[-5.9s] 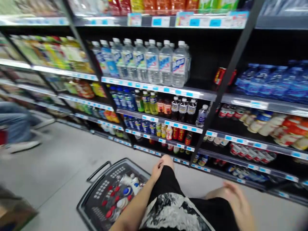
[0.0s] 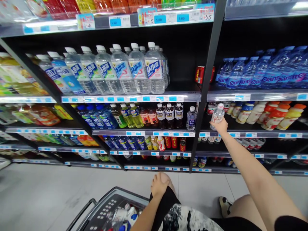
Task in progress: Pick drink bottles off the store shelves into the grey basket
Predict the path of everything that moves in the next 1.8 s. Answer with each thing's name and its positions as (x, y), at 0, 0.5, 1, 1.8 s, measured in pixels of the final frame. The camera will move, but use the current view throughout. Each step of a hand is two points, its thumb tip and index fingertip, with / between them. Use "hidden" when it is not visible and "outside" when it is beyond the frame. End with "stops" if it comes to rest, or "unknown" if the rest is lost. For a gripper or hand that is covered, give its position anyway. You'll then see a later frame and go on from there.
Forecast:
clear bottle with white label and red branch pattern: (218, 116) (208, 116) (206, 114) hidden
right hand: (210, 122)/(217, 118) (203, 122)/(207, 117) (200, 123)/(207, 117) unknown

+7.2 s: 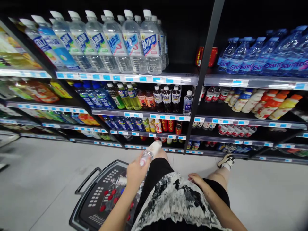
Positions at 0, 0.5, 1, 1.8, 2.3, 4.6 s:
clear bottle with white cartoon label: (151, 152) (179, 156) (180, 176) (174, 162) (188, 165) hidden
left hand: (148, 156)/(145, 152) (159, 156)/(157, 163) (167, 168)/(170, 162) (180, 175)/(176, 161) (173, 163)/(171, 156) (155, 154)/(152, 148)
right hand: (187, 175)/(187, 177) (194, 169)/(192, 170) (196, 170)/(183, 178) (175, 190)/(180, 159) (179, 180)/(186, 166) unknown

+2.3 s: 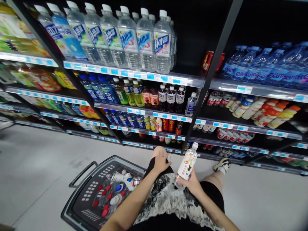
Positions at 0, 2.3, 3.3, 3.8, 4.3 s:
clear bottle with white cartoon label: (187, 165) hidden (204, 103) stops
left hand: (172, 163)/(170, 156) (154, 153)/(152, 147) (157, 153)/(155, 148) stops

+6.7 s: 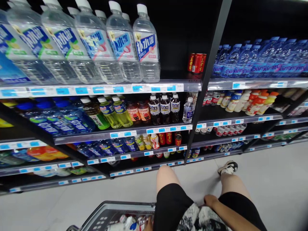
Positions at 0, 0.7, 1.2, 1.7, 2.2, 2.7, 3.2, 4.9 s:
red-capped water bottle with red and white label: hidden hidden outside (160, 173) (210, 195) (206, 196) (228, 170) hidden
right hand: (203, 207)/(204, 205) (194, 206)/(196, 204) (205, 200)/(208, 199) unknown

